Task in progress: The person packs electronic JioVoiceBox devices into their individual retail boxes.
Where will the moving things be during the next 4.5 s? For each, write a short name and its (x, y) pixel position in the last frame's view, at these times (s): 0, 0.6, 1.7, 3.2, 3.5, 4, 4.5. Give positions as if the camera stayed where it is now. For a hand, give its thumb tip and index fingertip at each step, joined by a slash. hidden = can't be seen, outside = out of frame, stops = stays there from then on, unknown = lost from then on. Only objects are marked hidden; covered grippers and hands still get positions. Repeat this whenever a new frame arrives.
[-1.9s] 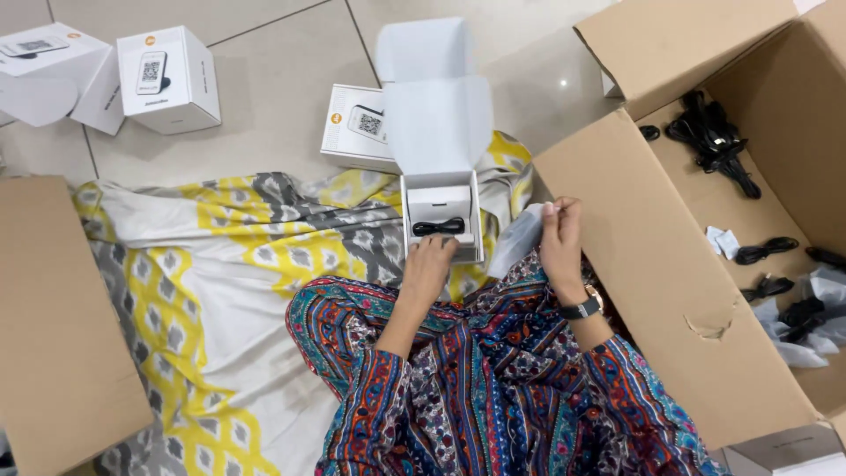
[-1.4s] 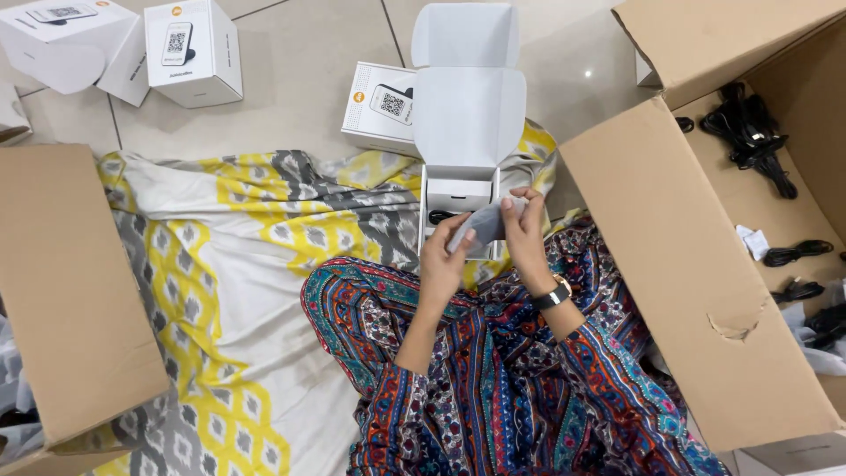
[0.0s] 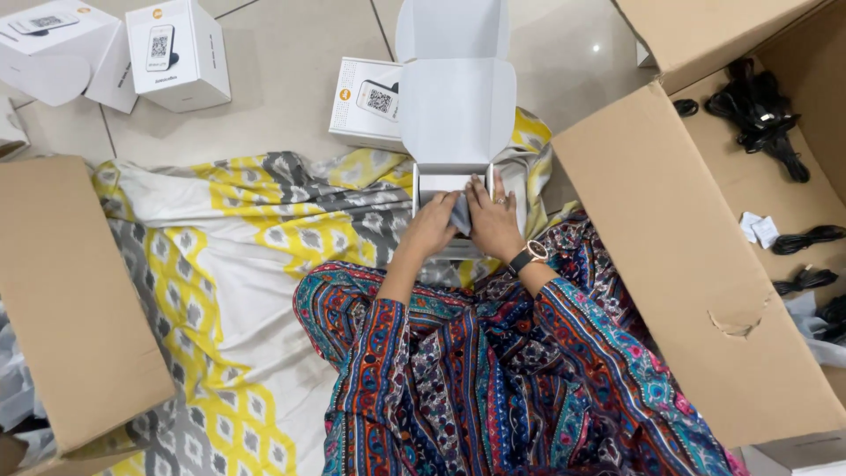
white JioVoiceBox retail box: (452, 205) (452, 206) (448, 202) (448, 199) (445, 195) (443, 193) (453, 184)
adapter in translucent plastic sleeve: (461, 213) (461, 207) (448, 193) hidden hidden hidden hidden
left hand: (450, 229)/(455, 192) (449, 219)/(456, 189) (441, 209)/(435, 207) (426, 132)/(376, 110) (409, 159)/(406, 159) (409, 197)/(406, 194) (417, 204)/(417, 199)
right hand: (477, 225)/(470, 184) (471, 233)/(473, 187) (466, 231)/(483, 191) (477, 207)/(465, 170) (467, 213)/(467, 170) (478, 228)/(483, 215) (490, 195)/(488, 190)

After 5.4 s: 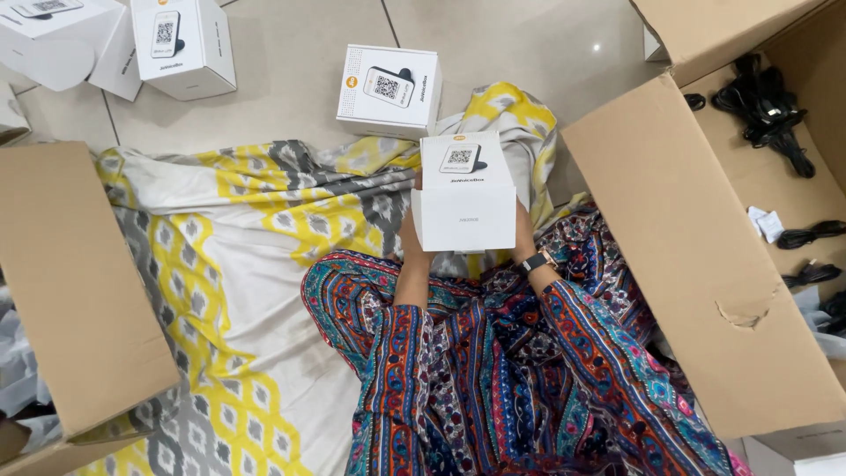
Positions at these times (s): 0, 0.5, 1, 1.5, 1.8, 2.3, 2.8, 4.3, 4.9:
white JioVoiceBox retail box: (465, 192) (463, 191) (460, 195) (471, 176) (483, 173) (483, 175) (469, 168) outside outside
left hand: (441, 213)/(422, 186) (420, 173)/(395, 156) (447, 206)/(441, 204) (445, 204)/(437, 189) (457, 171)/(436, 165) (447, 130)/(445, 164) (450, 165)/(409, 143) outside outside/(817, 399)
right hand: (498, 205)/(498, 193) (507, 166)/(513, 140) (477, 212)/(495, 196) (506, 199)/(513, 182) (518, 186)/(520, 174) (521, 189)/(530, 144) (503, 183)/(522, 162) outside outside

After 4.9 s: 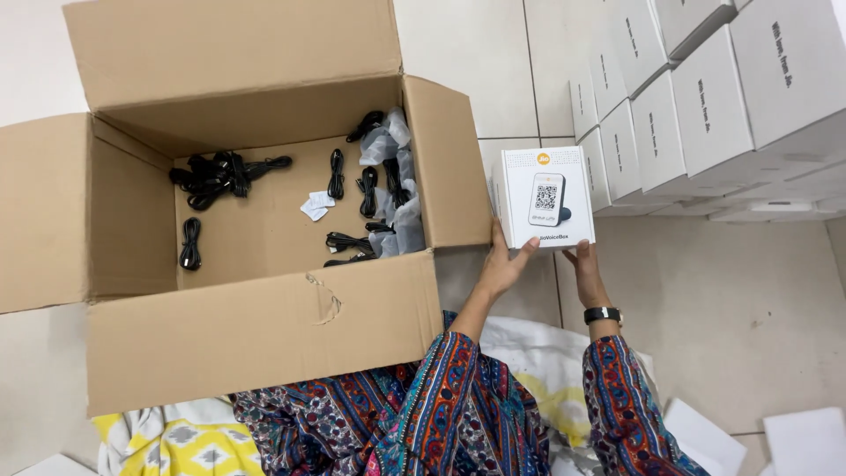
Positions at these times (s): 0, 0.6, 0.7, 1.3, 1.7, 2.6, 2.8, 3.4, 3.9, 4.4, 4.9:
white JioVoiceBox retail box: (546, 198) (577, 204) (579, 202) (33, 329) stops
white JioVoiceBox retail box: (53, 468) (53, 468) (53, 468) (53, 468) (53, 468) (61, 471) (72, 470) (139, 456) (155, 440) outside outside
left hand: (535, 239)/(493, 216) (548, 238)/(515, 227) (547, 237)/(516, 229) (476, 326)/(470, 286) (184, 442)/(174, 427) outside outside outside (142, 469)/(134, 466) outside outside
right hand: (586, 243)/(575, 223) (581, 253)/(591, 245) (583, 249)/(593, 243) (499, 277)/(530, 239) (182, 404)/(172, 362) (74, 443)/(108, 421) (75, 439)/(104, 415) (177, 462)/(185, 448) (190, 460)/(202, 450) outside/(180, 462) outside

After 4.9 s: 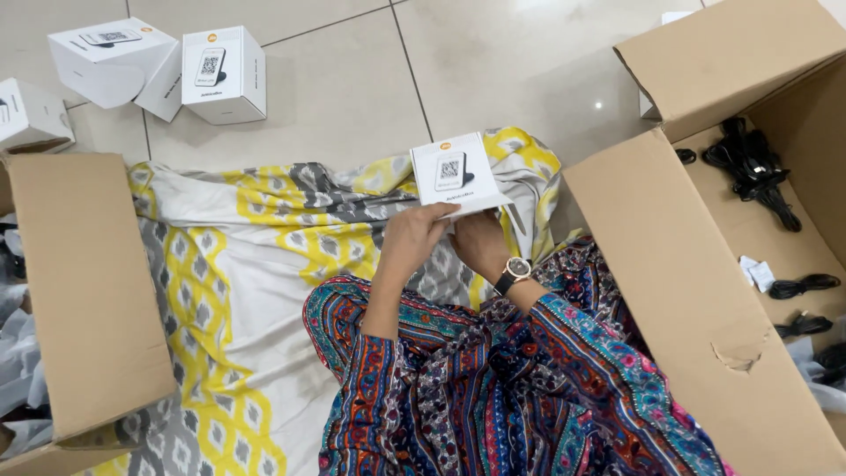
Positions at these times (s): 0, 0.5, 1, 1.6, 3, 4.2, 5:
adapter in translucent plastic sleeve: hidden hidden hidden hidden outside (746, 186) (404, 214)
coiled black USB cable: hidden hidden hidden hidden hidden (805, 195) (473, 174)
left hand: (445, 222)/(454, 207) (425, 104)/(415, 56) (466, 186)/(457, 152) (469, 216)/(472, 212) (834, 303)/outside (767, 188)/(757, 185) (403, 209)/(406, 202)
right hand: (453, 241)/(454, 212) (456, 249)/(465, 206) (458, 245)/(470, 200) (472, 260)/(471, 228) (723, 284)/(717, 291) (838, 265)/(842, 253) (459, 180)/(470, 166)

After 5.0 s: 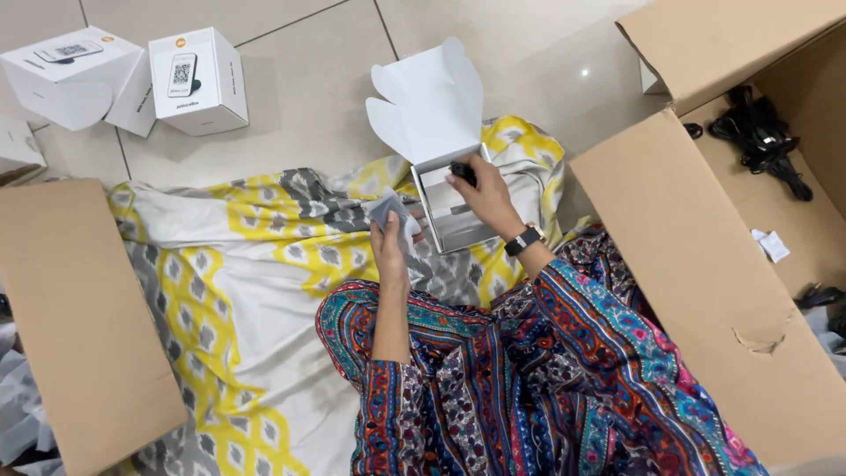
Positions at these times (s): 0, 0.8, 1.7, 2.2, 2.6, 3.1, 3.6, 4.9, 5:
white JioVoiceBox retail box: (456, 202) (456, 202) (456, 202) (450, 184) (448, 185) (450, 188) (451, 190) stops
adapter in translucent plastic sleeve: (393, 218) (432, 221) (457, 217) (464, 199) (461, 191) (459, 194) (459, 196) (453, 194) (451, 201)
coiled black USB cable: (463, 172) (438, 190) stops
left hand: (391, 213)/(394, 205) (431, 221)/(427, 213) (458, 247)/(451, 199) (468, 218)/(457, 182) (462, 208)/(448, 174) (451, 210)/(453, 183) (449, 207)/(452, 182) (453, 216)/(449, 198) (462, 235)/(459, 227)
right hand: (448, 178)/(459, 163) (455, 233)/(446, 216) (461, 226)/(455, 196) (471, 224)/(470, 194) (469, 215)/(468, 188) (466, 219)/(468, 183) (464, 220)/(468, 185) (461, 220)/(467, 186) (463, 227)/(466, 191)

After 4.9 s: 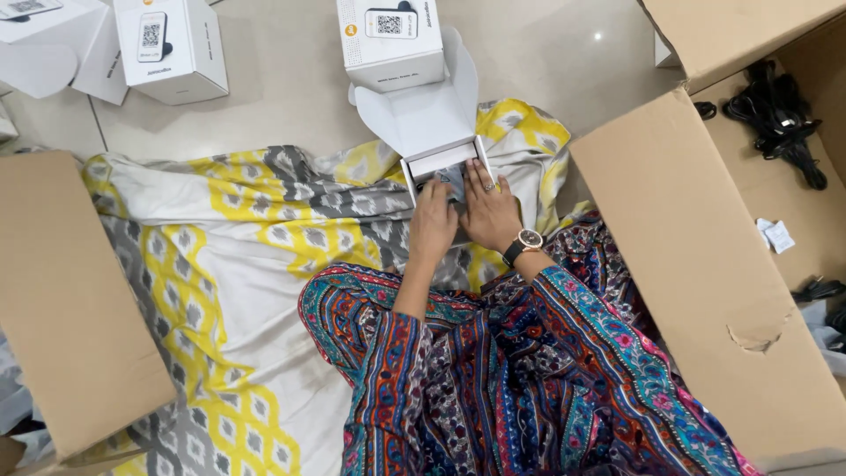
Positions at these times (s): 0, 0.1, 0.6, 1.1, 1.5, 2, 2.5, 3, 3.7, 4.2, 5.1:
white JioVoiceBox retail box: (447, 178) (448, 184) (438, 200) (442, 194) (444, 203) (442, 196) (449, 206) (441, 204) (446, 196) (449, 197) (442, 191)
left hand: (451, 207)/(448, 186) (460, 229)/(457, 219) (427, 194)/(425, 187) (446, 219)/(399, 171) (419, 221)/(400, 173) (422, 217)/(414, 180) (392, 140)/(391, 146) (400, 192)/(391, 191) (421, 218)/(411, 204) (426, 213)/(414, 194) (436, 211)/(392, 199)
right hand: (460, 210)/(468, 173) (461, 217)/(466, 179) (472, 231)/(476, 189) (459, 218)/(446, 185) (457, 221)/(455, 190) (460, 210)/(446, 176) (463, 210)/(449, 175) (454, 220)/(454, 194) (479, 215)/(473, 202) (479, 218)/(483, 206) (457, 208)/(479, 162)

